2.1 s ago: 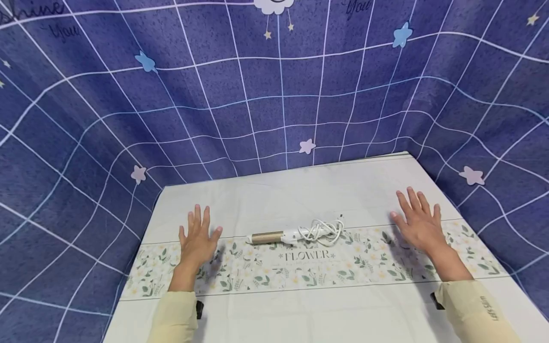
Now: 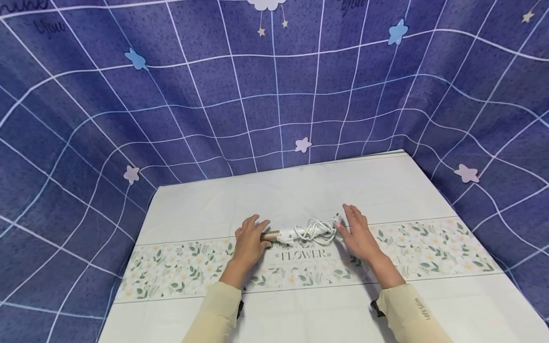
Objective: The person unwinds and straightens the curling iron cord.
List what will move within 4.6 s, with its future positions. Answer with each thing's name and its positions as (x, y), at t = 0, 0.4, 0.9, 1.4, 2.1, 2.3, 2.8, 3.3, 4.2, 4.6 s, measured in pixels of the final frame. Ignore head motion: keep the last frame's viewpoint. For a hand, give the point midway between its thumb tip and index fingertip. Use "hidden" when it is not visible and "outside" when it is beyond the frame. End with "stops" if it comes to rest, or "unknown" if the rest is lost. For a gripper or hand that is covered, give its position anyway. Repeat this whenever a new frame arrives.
right hand: (335, 214) (332, 216) (329, 217) (327, 218) (319, 216) (318, 217) (316, 217) (314, 221) (321, 207) (322, 207)

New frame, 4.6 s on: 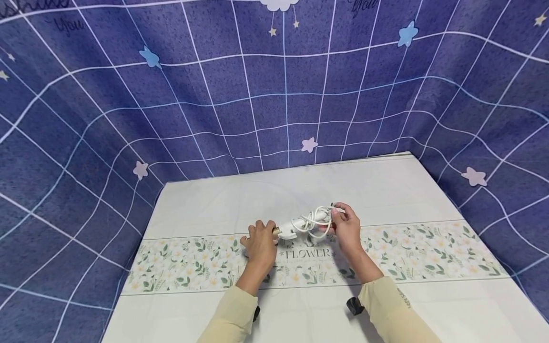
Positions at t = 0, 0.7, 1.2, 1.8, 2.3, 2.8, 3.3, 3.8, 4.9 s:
white and gold curling iron with cord: (290, 228) (287, 226) (282, 224) (277, 235) (267, 229) (265, 233) (254, 237) (239, 237) (228, 231)
left hand: (271, 234) (268, 233) (264, 232) (258, 238) (248, 236) (247, 238) (235, 240) (219, 241) (208, 239)
right hand: (327, 206) (321, 211) (328, 211) (343, 196) (354, 197) (356, 195) (369, 178) (383, 179) (375, 197)

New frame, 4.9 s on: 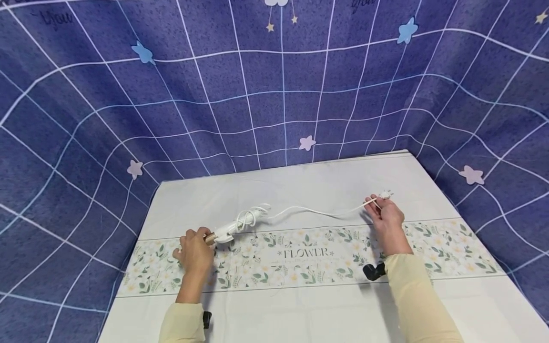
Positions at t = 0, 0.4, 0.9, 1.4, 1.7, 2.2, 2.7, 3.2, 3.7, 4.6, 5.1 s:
white and gold curling iron with cord: (226, 232) (222, 233) (223, 233) (225, 230) (224, 231) (225, 230) (229, 229) (234, 230) (238, 239) (224, 240) (213, 241)
left hand: (205, 239) (201, 240) (202, 240) (204, 238) (204, 238) (205, 238) (209, 237) (213, 239) (218, 243) (205, 245) (192, 248)
right hand: (374, 196) (380, 203) (377, 207) (373, 205) (376, 199) (353, 196) (319, 210) (296, 212) (302, 197) (322, 186) (336, 180)

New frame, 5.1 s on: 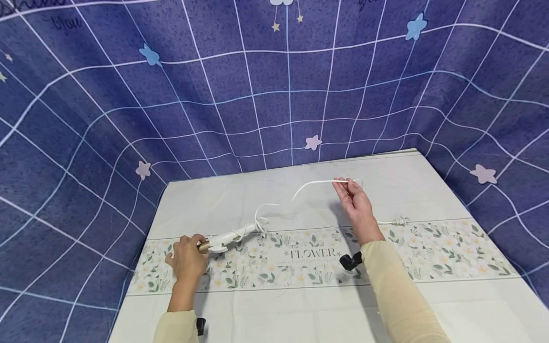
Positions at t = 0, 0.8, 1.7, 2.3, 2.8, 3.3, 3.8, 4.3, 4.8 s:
white and gold curling iron with cord: (220, 241) (198, 241) (197, 235) (200, 236) (204, 236) (210, 237) (213, 237) (214, 243) (200, 244)
left hand: (199, 248) (177, 253) (180, 248) (183, 247) (188, 246) (192, 248) (196, 248) (194, 253) (183, 257)
right hand: (342, 180) (346, 187) (337, 200) (307, 203) (283, 204) (270, 205) (259, 204) (266, 196) (284, 189)

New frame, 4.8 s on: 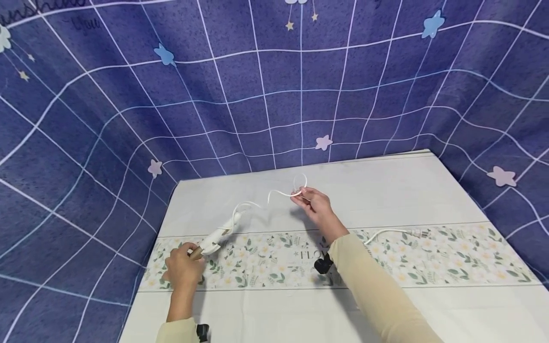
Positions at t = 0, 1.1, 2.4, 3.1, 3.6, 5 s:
white and gold curling iron with cord: (211, 242) (191, 244) (165, 252) (161, 258) (156, 263) (161, 261)
left hand: (194, 254) (174, 258) (150, 270) (147, 276) (141, 280) (146, 277)
right hand: (294, 189) (324, 177) (351, 174) (342, 183) (329, 190) (335, 197)

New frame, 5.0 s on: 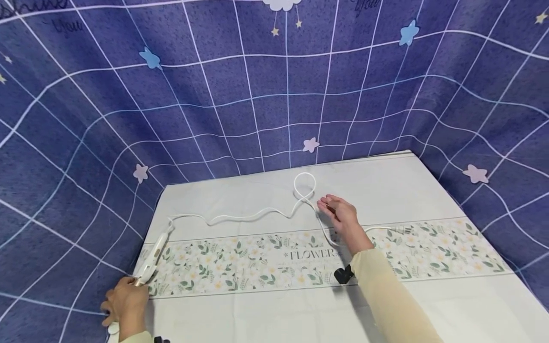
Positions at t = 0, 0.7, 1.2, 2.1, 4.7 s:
left hand: (132, 284) (143, 266) stops
right hand: (323, 197) (364, 220) (355, 237) (387, 216) unknown

